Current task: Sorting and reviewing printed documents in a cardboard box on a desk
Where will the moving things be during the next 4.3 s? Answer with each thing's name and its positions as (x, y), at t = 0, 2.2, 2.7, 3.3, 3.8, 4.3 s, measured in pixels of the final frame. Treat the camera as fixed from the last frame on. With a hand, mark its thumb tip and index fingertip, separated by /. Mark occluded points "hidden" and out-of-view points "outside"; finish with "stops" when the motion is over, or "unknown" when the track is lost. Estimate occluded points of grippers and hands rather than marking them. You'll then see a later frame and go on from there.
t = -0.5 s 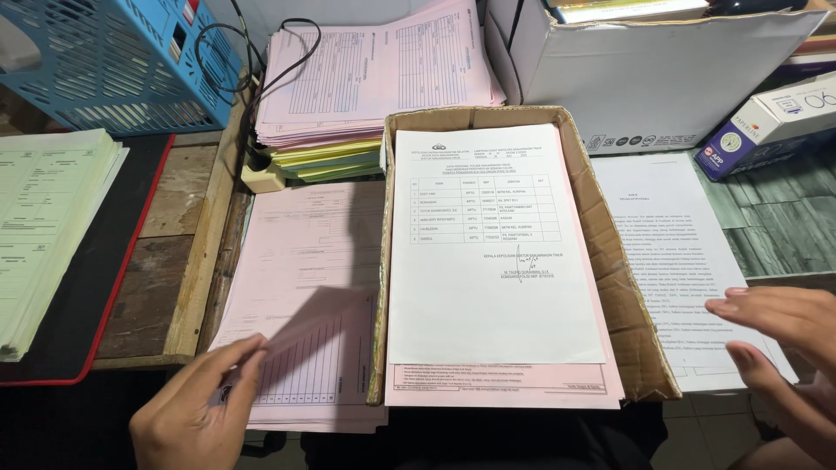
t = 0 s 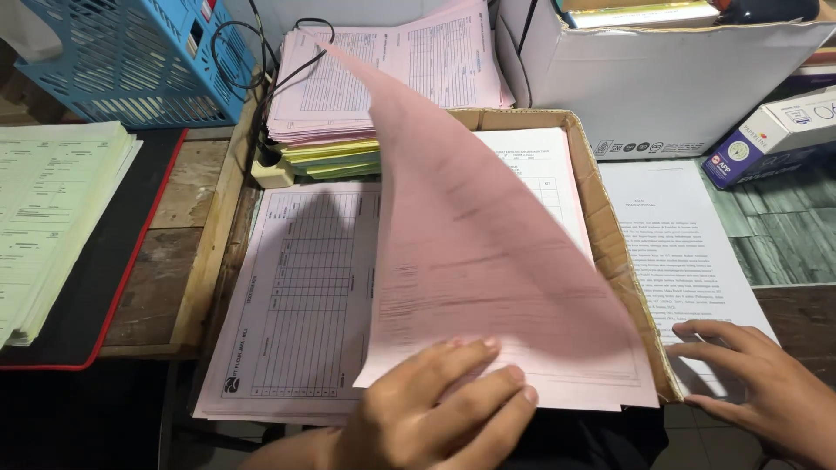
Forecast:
pink form with dense print: (483, 261) (466, 367) stops
white page of typed text: (679, 261) (732, 208) (508, 230) (506, 247) (500, 240) (500, 240)
pink form with lined table and logo: (300, 298) (300, 298) (300, 298) (309, 285) (305, 289) (305, 264)
left hand: (513, 397)/(528, 400) (331, 449)/(339, 452) (314, 423)/(324, 385) (309, 412)/(322, 390) (304, 421)/(307, 415) (257, 331)/(257, 305)
right hand: (689, 399)/(669, 352) (775, 387)/(718, 378) (607, 363)/(535, 312) (521, 380)/(495, 340) (596, 410)/(568, 345) (690, 399)/(675, 330)

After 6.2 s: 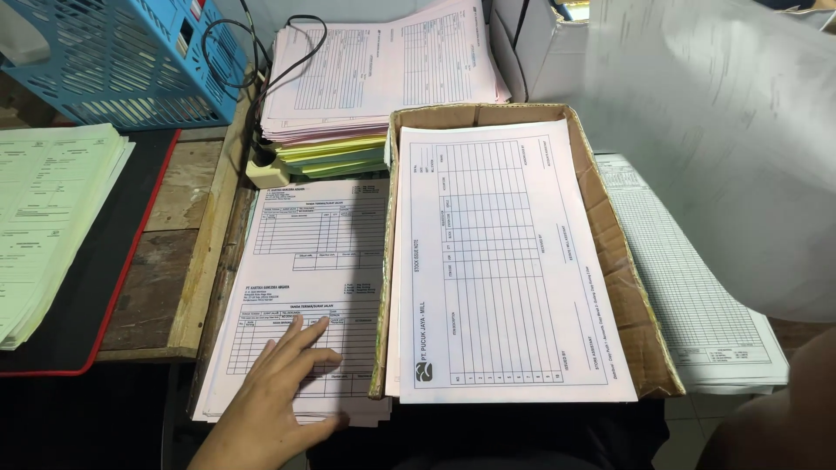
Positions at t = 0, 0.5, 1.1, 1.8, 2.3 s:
white sheet with four printed forms: (718, 157) (503, 220) (497, 259) stops
left hand: (334, 420)/(341, 373) (334, 425)/(343, 372) (331, 423)/(340, 371) (346, 405)/(311, 280) (381, 433)/(368, 277)
right hand: (763, 321)/(788, 306) (557, 376)/(518, 351) (526, 446)/(507, 380) (806, 327)/(801, 253) (672, 376)/(632, 263)

